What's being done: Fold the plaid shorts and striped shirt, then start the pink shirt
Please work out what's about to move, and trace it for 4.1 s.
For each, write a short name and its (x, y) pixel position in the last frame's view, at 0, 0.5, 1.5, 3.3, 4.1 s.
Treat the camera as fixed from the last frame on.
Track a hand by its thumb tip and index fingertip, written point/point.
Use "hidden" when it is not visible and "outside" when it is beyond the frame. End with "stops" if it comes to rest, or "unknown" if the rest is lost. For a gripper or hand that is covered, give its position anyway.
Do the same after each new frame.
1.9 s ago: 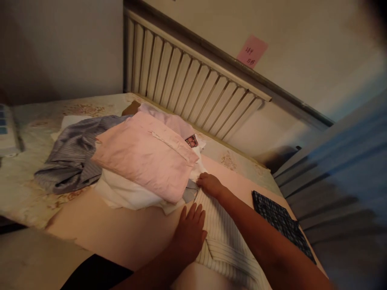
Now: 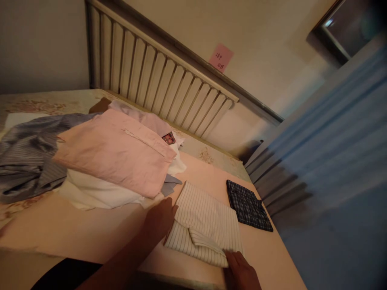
white striped shirt: (204, 225) (209, 226) (214, 242) (204, 218) (203, 218)
left hand: (174, 205)/(171, 208) (170, 250)/(183, 209) (182, 207)/(188, 200) (179, 217)/(180, 212) (179, 215)/(179, 209)

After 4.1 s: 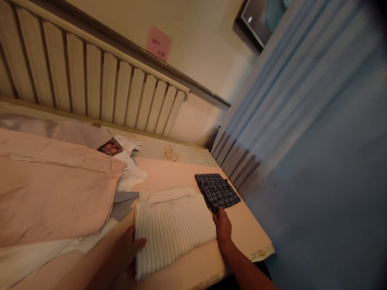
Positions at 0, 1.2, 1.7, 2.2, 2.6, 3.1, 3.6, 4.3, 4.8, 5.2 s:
white striped shirt: (174, 227) (173, 227) (177, 225) (209, 195) (226, 182) (222, 187) (219, 190) stops
left hand: (142, 239)/(142, 231) (142, 238)/(142, 232) (155, 226)/(150, 223) (193, 190)/(185, 184) (217, 179)/(211, 174) (212, 184)/(207, 181) (207, 188)/(203, 184) (220, 196)/(221, 188) (211, 192)/(210, 183) (208, 190)/(204, 181)
right hand: (216, 215)/(217, 209) (217, 211)/(214, 214) (203, 212)/(200, 214) unknown

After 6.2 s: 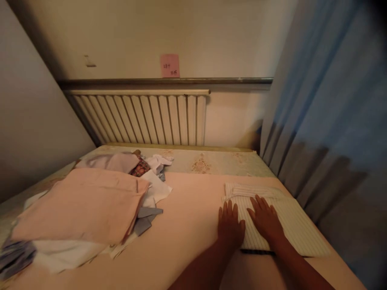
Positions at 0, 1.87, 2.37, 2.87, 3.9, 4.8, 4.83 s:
pink shirt: (88, 205) (81, 211) (80, 210) (117, 233) (165, 252) (168, 250) (168, 249)
left hand: (245, 223)/(236, 205) (107, 233)/(103, 240) (106, 226)/(110, 220) (153, 229)/(158, 229) unknown
right hand: (251, 210)/(252, 199) (214, 280)/(212, 262) (214, 279)/(212, 262) (214, 279)/(213, 262) (222, 284)/(214, 261) (219, 269)/(219, 252) (217, 269)/(218, 252)

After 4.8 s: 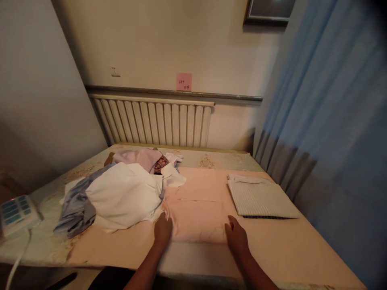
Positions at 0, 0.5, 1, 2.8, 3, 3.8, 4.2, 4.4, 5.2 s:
left hand: (168, 218)/(168, 217) (172, 211)/(173, 210) (176, 204)/(177, 203) unknown
right hand: (229, 225)/(228, 217) (228, 222)/(227, 214) (229, 216)/(228, 209) (226, 215)/(226, 212) (227, 214)/(226, 211) (228, 213)/(229, 209) (228, 200)/(227, 196) (226, 197)/(226, 193) (230, 225)/(231, 227)

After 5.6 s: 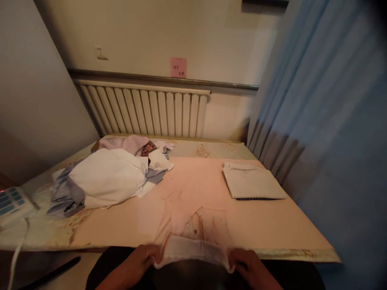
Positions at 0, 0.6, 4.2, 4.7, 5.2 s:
pink shirt: (195, 224) (194, 232) (193, 217) stops
left hand: (157, 258)/(156, 267) (160, 242)/(164, 240) (163, 194)/(163, 199) stops
right hand: (234, 265)/(232, 272) (236, 260)/(228, 259) (225, 205)/(226, 211) stops

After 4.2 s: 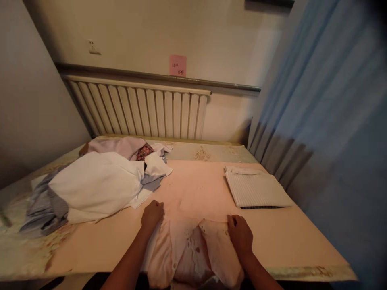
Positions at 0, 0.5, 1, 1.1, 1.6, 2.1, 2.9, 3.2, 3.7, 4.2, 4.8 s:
pink shirt: (195, 230) (193, 225) (194, 227) (193, 227) (193, 225) (193, 220) (191, 219) (189, 214) (189, 214) (192, 217) (191, 216)
right hand: (231, 216)/(231, 222) (230, 216)/(231, 221) (233, 215)/(233, 221) (233, 215)/(233, 221) (234, 215)/(235, 216) (211, 185)/(210, 187) (192, 181)/(192, 182) (192, 173)/(190, 174) (193, 173)/(191, 167) (215, 218)/(211, 207) (216, 218)/(211, 208)

